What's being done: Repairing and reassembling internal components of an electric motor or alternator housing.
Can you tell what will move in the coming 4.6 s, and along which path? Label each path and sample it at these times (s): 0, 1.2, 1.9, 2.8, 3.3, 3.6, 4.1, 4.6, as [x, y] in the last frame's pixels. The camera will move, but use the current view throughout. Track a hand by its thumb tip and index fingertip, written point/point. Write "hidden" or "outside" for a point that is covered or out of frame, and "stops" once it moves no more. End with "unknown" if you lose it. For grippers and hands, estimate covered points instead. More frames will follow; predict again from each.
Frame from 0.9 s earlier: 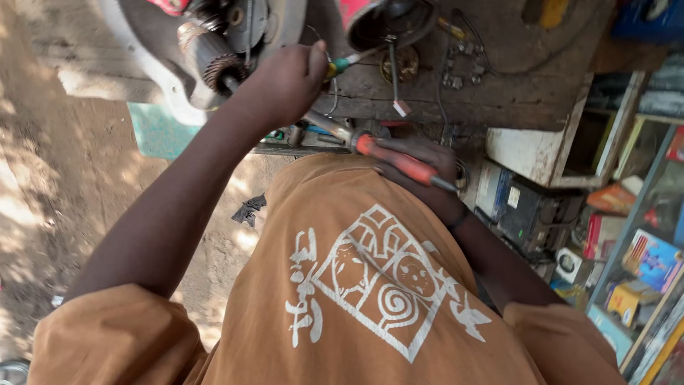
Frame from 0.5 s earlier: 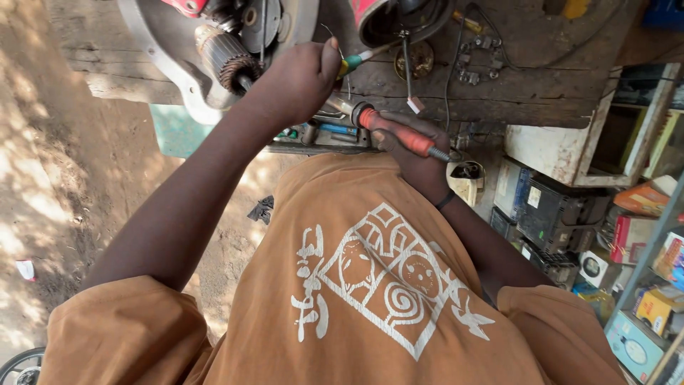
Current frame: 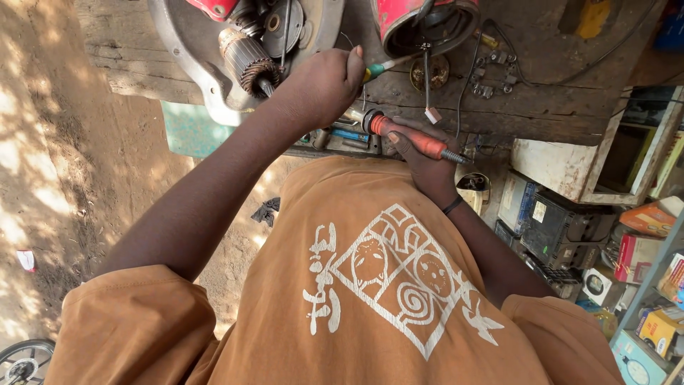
soldering iron with red handle: [376, 123] [383, 127] [553, 196] [635, 129] [626, 80] [621, 70] [641, 58] [653, 46]
green-handled screwdriver: [375, 70] [372, 69] [367, 71] [364, 81] [356, 81] [355, 80] [357, 76] [361, 75]
left hand: [361, 51]/[346, 89] [357, 55]/[346, 80] [351, 55]/[343, 91] [344, 71]/[347, 97] [334, 70]/[348, 104] [335, 75]/[347, 102] [341, 89]/[350, 94] [344, 95]/[351, 99]
right hand: [394, 138]/[396, 121] [402, 140]/[403, 123] [633, 211]/[587, 211] outside/[683, 166] outside/[677, 104] outside/[672, 100] outside outside

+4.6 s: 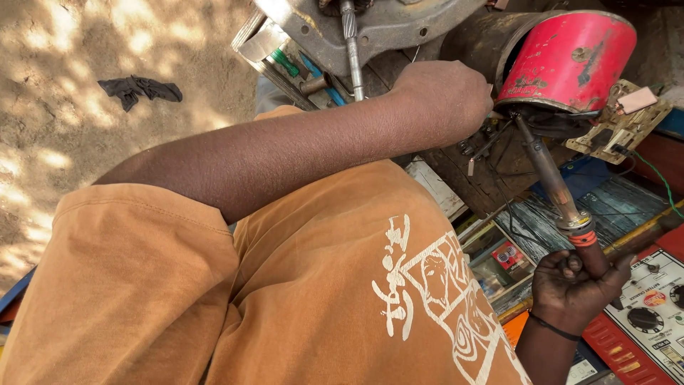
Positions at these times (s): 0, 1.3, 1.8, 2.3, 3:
soldering iron with red handle: [576, 222] [585, 219] [589, 220] [592, 217] [602, 218]
right hand: [633, 266]/[591, 264] [645, 259]/[603, 254] [651, 260]/[614, 253] [656, 261]/[611, 253] [665, 263]/[617, 255]

